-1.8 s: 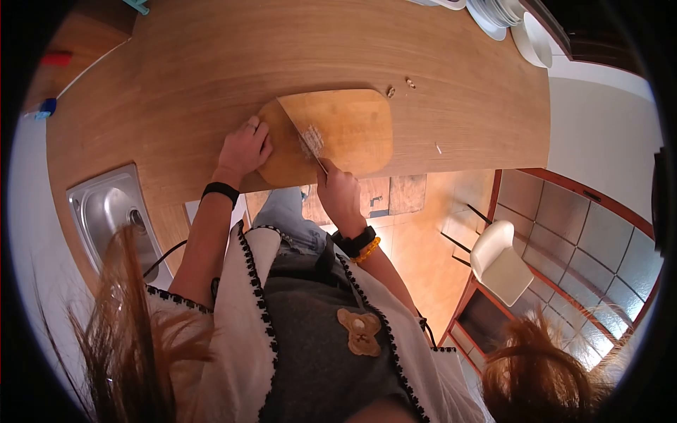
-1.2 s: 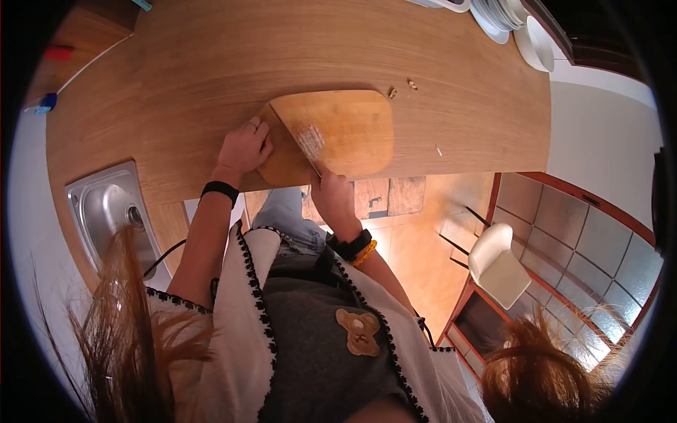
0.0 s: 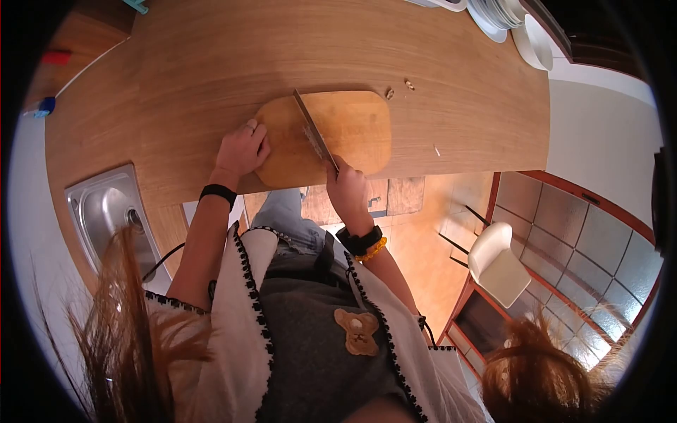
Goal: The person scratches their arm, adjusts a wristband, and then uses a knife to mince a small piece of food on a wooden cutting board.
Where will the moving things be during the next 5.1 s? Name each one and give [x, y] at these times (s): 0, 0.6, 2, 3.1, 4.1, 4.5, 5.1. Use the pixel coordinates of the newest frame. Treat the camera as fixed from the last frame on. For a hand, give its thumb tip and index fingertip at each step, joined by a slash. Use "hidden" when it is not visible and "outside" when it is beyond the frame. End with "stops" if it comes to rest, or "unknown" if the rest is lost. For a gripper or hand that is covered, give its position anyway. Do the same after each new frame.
steel cleaver with black handle: [319, 141] [333, 140] [400, 151] [379, 152] [335, 173] [339, 147] [336, 143]
right hand: [329, 164]/[330, 158] [340, 164]/[341, 162] [392, 171]/[391, 172] [375, 175]/[377, 173] [351, 172]/[362, 169] [355, 154]/[363, 150] [352, 147]/[358, 145]

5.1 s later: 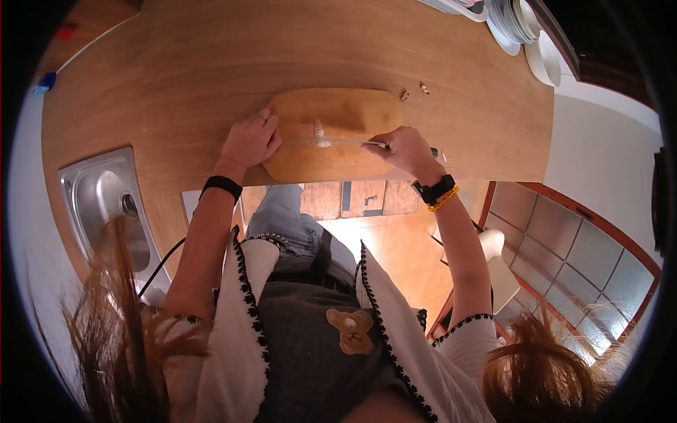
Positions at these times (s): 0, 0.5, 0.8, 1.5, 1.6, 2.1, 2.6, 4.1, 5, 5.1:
steel cleaver with black handle: [349, 142] [349, 136] [355, 128] [331, 170] [327, 171] [326, 171] [353, 165] [308, 157] [353, 148] [344, 150]
right hand: [366, 147]/[371, 145] [383, 143]/[379, 133] [368, 155]/[370, 151] [335, 184]/[334, 204] [333, 184]/[332, 205] [331, 182]/[330, 206] [350, 201]/[354, 192] [316, 200]/[321, 180] [355, 196]/[370, 172] [348, 201]/[361, 176]

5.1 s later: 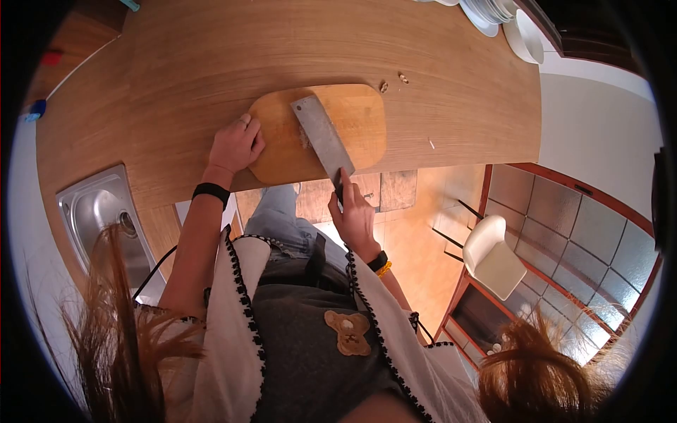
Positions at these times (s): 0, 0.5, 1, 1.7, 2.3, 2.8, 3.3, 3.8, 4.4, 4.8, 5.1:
steel cleaver with black handle: [327, 146] [313, 157] [325, 151] [342, 150] [301, 145] [333, 144] [342, 155] [343, 159] [347, 156] [352, 154] [353, 158]
left hand: [258, 132]/[253, 131] [258, 132]/[253, 131] [258, 132]/[253, 131] [260, 133]/[254, 132] [262, 133]/[255, 131] [273, 138]/[277, 124] [318, 167]/[343, 131] [306, 167]/[318, 125] [313, 174]/[329, 136] [299, 163]/[305, 129] [293, 168]/[315, 137]
right hand: [336, 196]/[346, 169] [318, 207]/[321, 173] [335, 206]/[340, 166] [352, 197]/[353, 173] [313, 181]/[325, 169] [347, 177]/[348, 187] [345, 192]/[345, 194] [350, 197]/[347, 196] [351, 195]/[349, 194] stops

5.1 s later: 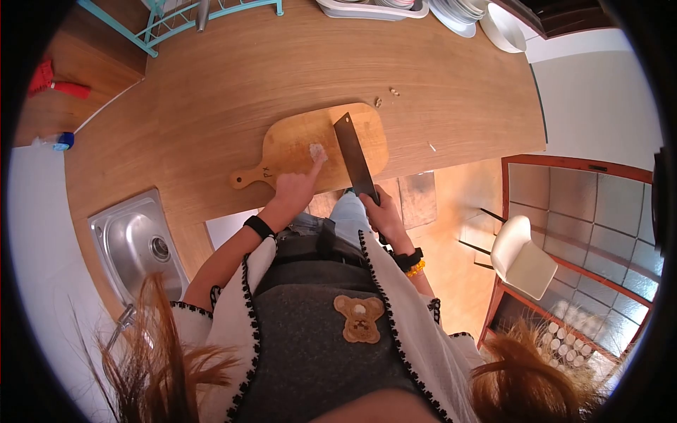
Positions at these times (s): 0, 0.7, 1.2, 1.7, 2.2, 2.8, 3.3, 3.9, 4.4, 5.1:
steel cleaver with black handle: [357, 165] [354, 167] [349, 172] [344, 172] [349, 176] [350, 173] [350, 177] [348, 175] [345, 175] [341, 171]
left hand: [307, 182]/[321, 152] [306, 180]/[314, 145] [305, 180]/[320, 148] [316, 153]/[314, 148] [319, 154]/[313, 151] [315, 158]/[315, 142] [314, 171]/[323, 149] [317, 168]/[324, 144] [315, 158]/[316, 149] [323, 164]/[307, 148]
right hand: [362, 196]/[361, 195] [360, 202]/[362, 198] [353, 208]/[358, 200] [350, 208]/[355, 199] [353, 212]/[357, 204] [355, 210]/[361, 202] [357, 213]/[361, 206] [355, 211]/[360, 203] [353, 210]/[358, 203] [351, 205]/[357, 195]

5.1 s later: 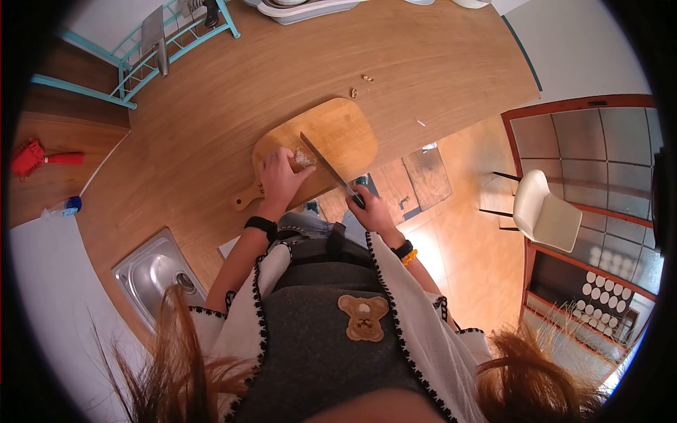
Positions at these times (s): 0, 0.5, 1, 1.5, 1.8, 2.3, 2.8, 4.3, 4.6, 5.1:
steel cleaver with black handle: [330, 169] [329, 173] [329, 172] [320, 177] [321, 177] [318, 178] [315, 180] [321, 180] stops
left hand: [311, 167]/[292, 156] [301, 164]/[296, 155] [300, 160]/[296, 157] [294, 164]/[288, 167] stops
right hand: [348, 200]/[353, 189] [346, 205]/[350, 193] [344, 203]/[349, 193] [341, 202]/[345, 194] [344, 202]/[347, 196] [343, 204]/[346, 197] [341, 206]/[343, 199] [347, 206]/[349, 200] stops

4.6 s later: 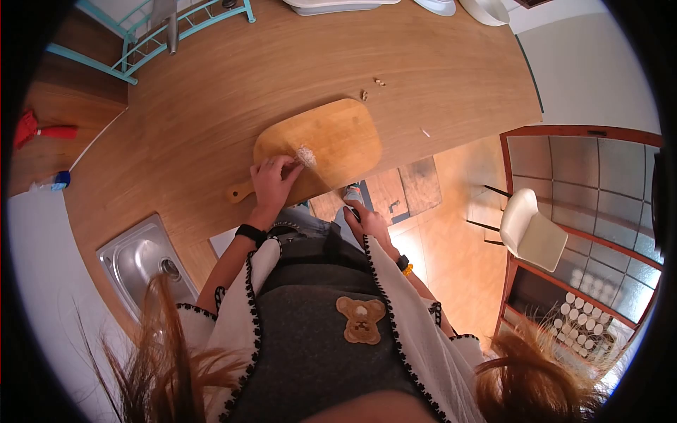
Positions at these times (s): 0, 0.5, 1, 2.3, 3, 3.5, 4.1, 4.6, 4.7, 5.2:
steel cleaver with black handle: [326, 183] [328, 179] [335, 178] [346, 173] [356, 158] [353, 138] stops
left hand: [299, 166]/[292, 164] [302, 164]/[293, 159] [306, 160]/[299, 151] [306, 156]/[297, 158] [294, 146]/[290, 152] [296, 149]/[289, 155] [299, 149]/[293, 151] [306, 150]/[303, 150] [308, 150]/[305, 150] [301, 164]/[297, 163]
right hand: [347, 210]/[349, 205] [347, 209]/[350, 203] [353, 207]/[355, 203] [364, 193]/[364, 207] [372, 175]/[360, 193] [366, 161]/[378, 165] [350, 375]/[340, 371] [398, 369]/[394, 383] [399, 365]/[397, 378] [369, 360]/[356, 348]

